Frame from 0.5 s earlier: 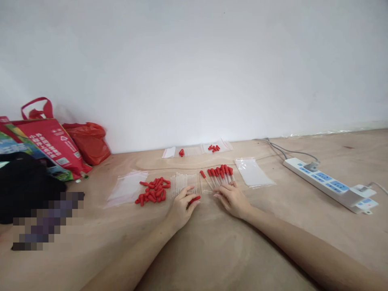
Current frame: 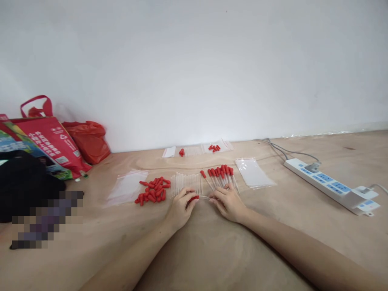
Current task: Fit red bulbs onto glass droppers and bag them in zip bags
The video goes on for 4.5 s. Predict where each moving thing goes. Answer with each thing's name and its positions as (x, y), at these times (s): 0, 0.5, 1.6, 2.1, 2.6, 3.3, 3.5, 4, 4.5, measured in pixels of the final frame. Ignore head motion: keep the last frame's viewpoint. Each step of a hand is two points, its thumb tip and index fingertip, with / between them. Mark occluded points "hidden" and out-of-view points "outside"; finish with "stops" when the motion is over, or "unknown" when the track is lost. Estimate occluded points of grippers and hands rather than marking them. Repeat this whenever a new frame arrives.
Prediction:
red rubber bulb: (195, 198) (200, 205) (199, 202) (207, 171) stops
clear glass dropper tube: (206, 197) (208, 204) (210, 204) (210, 179) hidden hidden hidden (212, 182) (212, 182)
red rubber bulb: hidden hidden hidden hidden (164, 185) (172, 174) (192, 187) (198, 195) (197, 196)
clear glass dropper tube: hidden hidden hidden hidden hidden (203, 171) (212, 178) (209, 194) (208, 196)
left hand: (196, 198)/(200, 198) (201, 206)/(205, 208) (201, 205)/(203, 198) (160, 182)/(162, 184) (168, 186)/(168, 186) (173, 175)/(176, 174) (192, 190)/(190, 188) (198, 199)/(197, 195) (200, 199)/(203, 196)
right hand: (212, 199)/(210, 200) (213, 203)/(212, 205) (213, 203)/(215, 207) (209, 178)/(211, 177) (201, 180)/(204, 182) (205, 176)/(207, 176) (215, 182)/(213, 182) (216, 199)/(209, 196) (215, 201)/(209, 198)

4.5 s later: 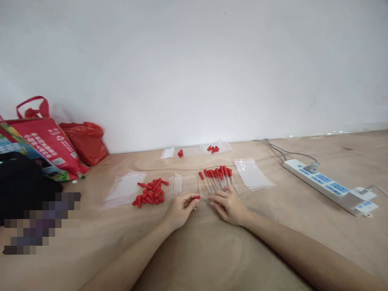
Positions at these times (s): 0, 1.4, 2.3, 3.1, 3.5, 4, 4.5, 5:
red rubber bulb: (195, 197) (195, 211) (204, 172) hidden hidden hidden hidden hidden
clear glass dropper tube: (206, 198) (206, 209) (208, 181) hidden hidden hidden hidden hidden
red rubber bulb: hidden hidden hidden hidden (165, 182) (186, 195) (192, 203) (193, 205)
clear glass dropper tube: hidden hidden hidden hidden (203, 175) (210, 190) (204, 203) (204, 205)
left hand: (198, 201)/(201, 198) (202, 211)/(203, 212) (196, 204)/(194, 208) (165, 183)/(167, 181) (163, 183)/(167, 184) (189, 199)/(189, 190) (195, 205)/(193, 202) (195, 207)/(199, 206)
right hand: (213, 203)/(207, 200) (209, 207)/(207, 212) (207, 180)/(207, 177) (200, 183)/(200, 186) (205, 180)/(208, 180) (218, 197)/(211, 193) (211, 205)/(206, 205) (211, 207)/(205, 205)

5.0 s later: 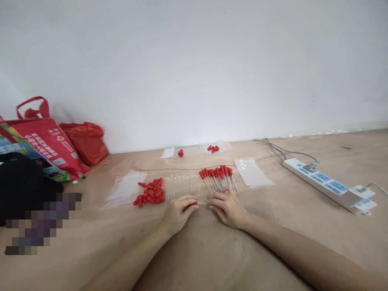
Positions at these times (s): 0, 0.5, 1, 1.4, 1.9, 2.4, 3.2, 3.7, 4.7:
red rubber bulb: (194, 205) (197, 209) (193, 211) (195, 208) (217, 170) (215, 167) hidden hidden hidden
clear glass dropper tube: (204, 204) (205, 207) (204, 209) (202, 208) (221, 178) (217, 176) hidden hidden hidden
red rubber bulb: hidden hidden hidden hidden hidden hidden (156, 184) (189, 192) (197, 206)
clear glass dropper tube: hidden hidden hidden hidden hidden hidden (197, 179) (215, 188) (205, 203)
left hand: (196, 206)/(200, 205) (199, 210)/(202, 212) (199, 212)/(201, 213) (199, 209)/(201, 210) (190, 202)/(192, 192) (191, 203)/(192, 200) (160, 185)/(158, 190) (187, 191)/(190, 187) (198, 206)/(202, 209)
right hand: (212, 206)/(205, 205) (215, 205)/(205, 204) (207, 209)/(207, 213) (205, 210)/(207, 216) (217, 175)/(217, 175) (213, 175)/(217, 174) (198, 182)/(200, 181) (218, 191)/(214, 189) (212, 203)/(205, 203)

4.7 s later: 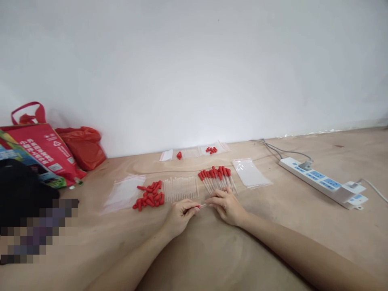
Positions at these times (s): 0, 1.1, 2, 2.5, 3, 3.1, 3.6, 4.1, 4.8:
red rubber bulb: (197, 207) (194, 216) (211, 170) hidden hidden hidden hidden hidden hidden
clear glass dropper tube: (206, 205) (205, 213) (214, 179) hidden hidden hidden hidden hidden hidden
red rubber bulb: hidden hidden hidden hidden (153, 186) (153, 186) (171, 179) (196, 202) (199, 210)
clear glass dropper tube: hidden hidden hidden hidden hidden hidden (199, 184) (206, 202) (206, 207)
left hand: (198, 207)/(202, 210) (202, 215)/(203, 219) (193, 205)/(195, 203) (193, 206)/(196, 206) (158, 183)/(156, 186) (158, 185)/(155, 189) (172, 183)/(172, 183) (197, 203)/(200, 202) (201, 210)/(202, 214)
right hand: (212, 204)/(205, 204) (209, 212)/(209, 217) (211, 176)/(213, 173) (199, 182)/(202, 184) (199, 184)/(199, 188) (199, 185)/(199, 188) (203, 188)/(204, 190) (212, 202)/(207, 201) (211, 206)/(205, 205)

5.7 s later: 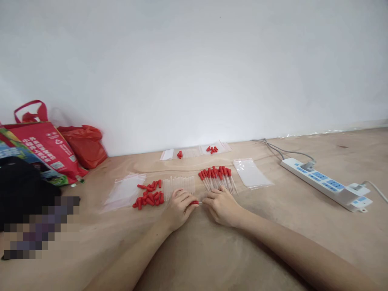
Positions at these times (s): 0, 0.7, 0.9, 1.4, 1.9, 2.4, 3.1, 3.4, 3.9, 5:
red rubber bulb: (195, 203) (207, 171) hidden hidden hidden hidden hidden hidden hidden hidden
clear glass dropper tube: (202, 203) (210, 180) hidden hidden hidden hidden hidden hidden hidden hidden
red rubber bulb: hidden hidden hidden (155, 186) (190, 193) (194, 201) (198, 206) (199, 208) (199, 210) hidden
clear glass dropper tube: hidden hidden hidden (191, 187) (201, 183) (205, 201) (206, 205) (207, 207) (207, 209) hidden
left hand: (197, 204)/(198, 203) (157, 187)/(155, 188) (162, 190)/(157, 193) (160, 190)/(156, 200) (190, 195)/(191, 192) (197, 203)/(199, 201) (199, 205)/(201, 210) (201, 209)/(201, 212) (200, 210)/(203, 212) (181, 193)/(178, 193)
right hand: (207, 206)/(207, 208) (206, 178)/(209, 176) (200, 180)/(202, 181) (193, 184)/(195, 185) (202, 183)/(203, 184) (213, 205)/(209, 204) (214, 205)/(210, 206) (214, 206)/(211, 207) (211, 207)/(212, 213) (196, 182)/(198, 183)

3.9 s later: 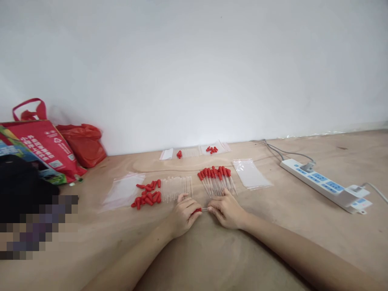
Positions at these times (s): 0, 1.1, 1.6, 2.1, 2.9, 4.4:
red rubber bulb: hidden hidden (156, 185) (190, 198) (195, 203) (221, 169)
clear glass dropper tube: hidden hidden (188, 186) (207, 186) (205, 203) (226, 179)
left hand: (199, 211)/(202, 213) (180, 193)/(177, 193) (158, 190)/(154, 198) (191, 198)/(191, 195) (196, 203)/(197, 205) (194, 204)/(196, 201)
right hand: (210, 208)/(211, 214) (195, 182)/(198, 183) (189, 185)/(193, 186) (208, 188)/(206, 189) (212, 204)/(205, 202) (222, 172)/(221, 169)

